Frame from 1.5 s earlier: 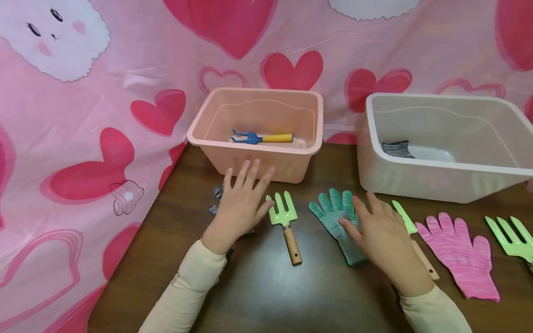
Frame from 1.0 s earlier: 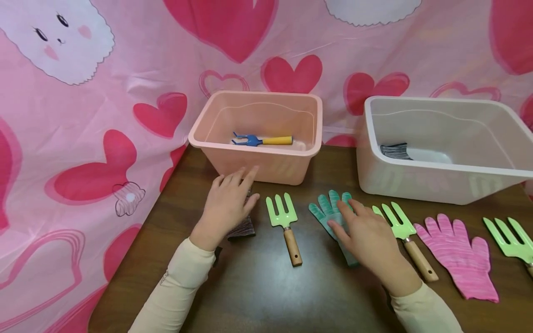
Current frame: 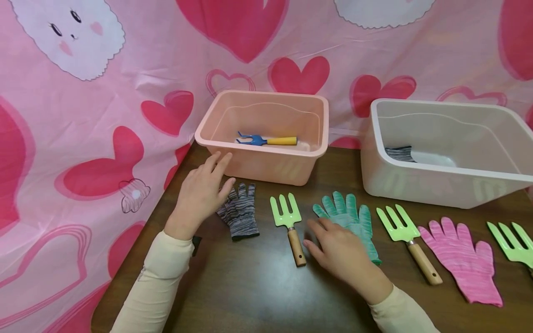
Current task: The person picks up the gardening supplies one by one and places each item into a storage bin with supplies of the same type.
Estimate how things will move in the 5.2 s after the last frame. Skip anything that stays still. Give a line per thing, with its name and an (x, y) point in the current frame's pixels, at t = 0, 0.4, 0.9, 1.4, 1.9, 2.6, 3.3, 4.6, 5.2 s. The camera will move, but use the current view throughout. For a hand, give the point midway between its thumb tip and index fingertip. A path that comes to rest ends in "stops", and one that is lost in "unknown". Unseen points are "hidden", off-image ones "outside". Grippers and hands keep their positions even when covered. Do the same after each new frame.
small green garden fork with wooden handle: (291, 228) (291, 228) (291, 228) (291, 228) (291, 228) (291, 228) (291, 228) (295, 219) (296, 213)
left hand: (230, 168) (224, 162) (220, 152) (217, 143) (218, 130) (218, 121) (216, 122) unknown
right hand: (307, 235) (300, 240) (296, 243) (293, 245) (293, 245) (293, 245) (298, 257) (316, 244) (309, 223)

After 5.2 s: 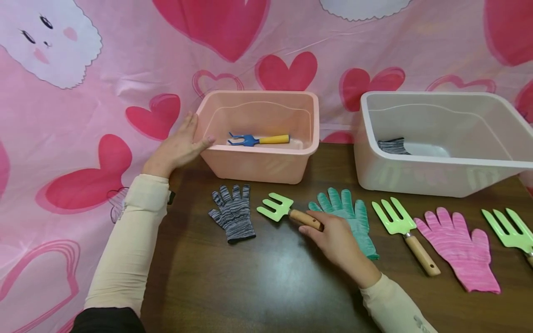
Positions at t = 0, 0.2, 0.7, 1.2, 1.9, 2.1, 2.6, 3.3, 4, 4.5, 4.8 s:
small green garden fork with wooden handle: (290, 213) (292, 215) (290, 217) (294, 215) (301, 207) (304, 204) (305, 200) (308, 194) (314, 185) (317, 179) (317, 176)
right hand: (303, 222) (304, 223) (299, 224) (303, 222) (311, 213) (314, 210) (318, 205) (325, 200) (335, 193) (339, 188) (339, 185)

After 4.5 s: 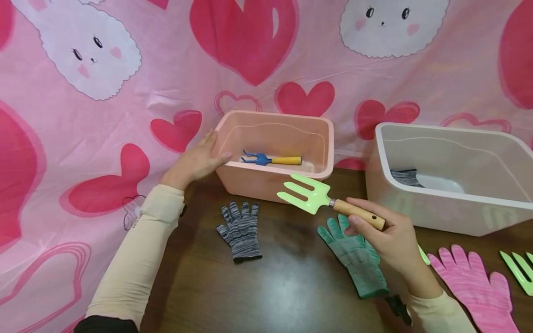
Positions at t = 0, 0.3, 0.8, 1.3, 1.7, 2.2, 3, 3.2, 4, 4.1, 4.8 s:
small green garden fork with wooden handle: (331, 202) (331, 198) (329, 193) (328, 186) (328, 181) (326, 176) (324, 170) (321, 168) (317, 153) (316, 150) (300, 137)
right hand: (352, 212) (352, 209) (349, 204) (347, 196) (345, 190) (343, 184) (338, 174) (337, 173) (329, 156) (329, 153) (311, 139)

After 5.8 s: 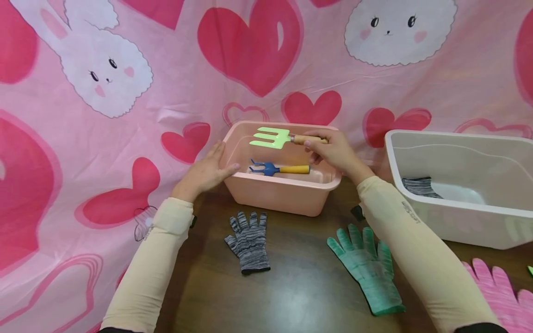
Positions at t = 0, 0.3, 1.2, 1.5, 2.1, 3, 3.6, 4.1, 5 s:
small green garden fork with wooden handle: (291, 138) (287, 138) (279, 138) (277, 143) (276, 150) (276, 148) (270, 151) hidden hidden
right hand: (301, 138) (298, 138) (288, 136) (286, 141) (286, 148) (282, 147) (279, 148) (281, 149) (307, 143)

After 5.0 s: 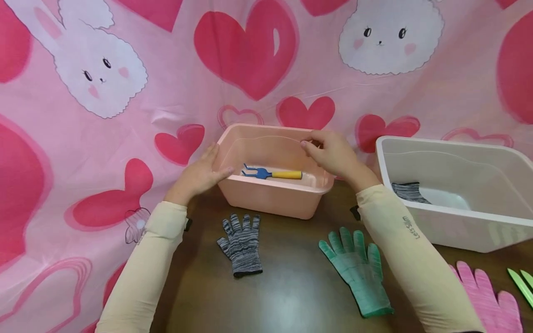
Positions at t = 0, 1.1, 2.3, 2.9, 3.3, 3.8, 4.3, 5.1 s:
larger green garden fork with wooden handle: hidden (425, 285) (425, 285) (425, 285) (425, 285) (425, 286) (432, 284) (437, 279)
right hand: (301, 147) (379, 220) (430, 267) (442, 295) (438, 308) (438, 308) (453, 308) (459, 292)

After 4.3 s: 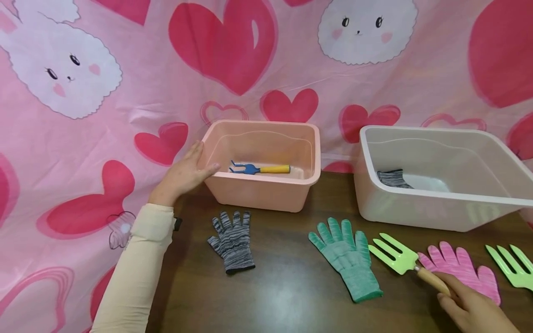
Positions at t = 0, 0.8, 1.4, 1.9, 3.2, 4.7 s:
larger green garden fork with wooden handle: (417, 268) (422, 263) (424, 262) (424, 260) (417, 255) (410, 245)
right hand: (437, 290) (442, 274) (439, 272) (444, 271) (435, 266) (431, 256)

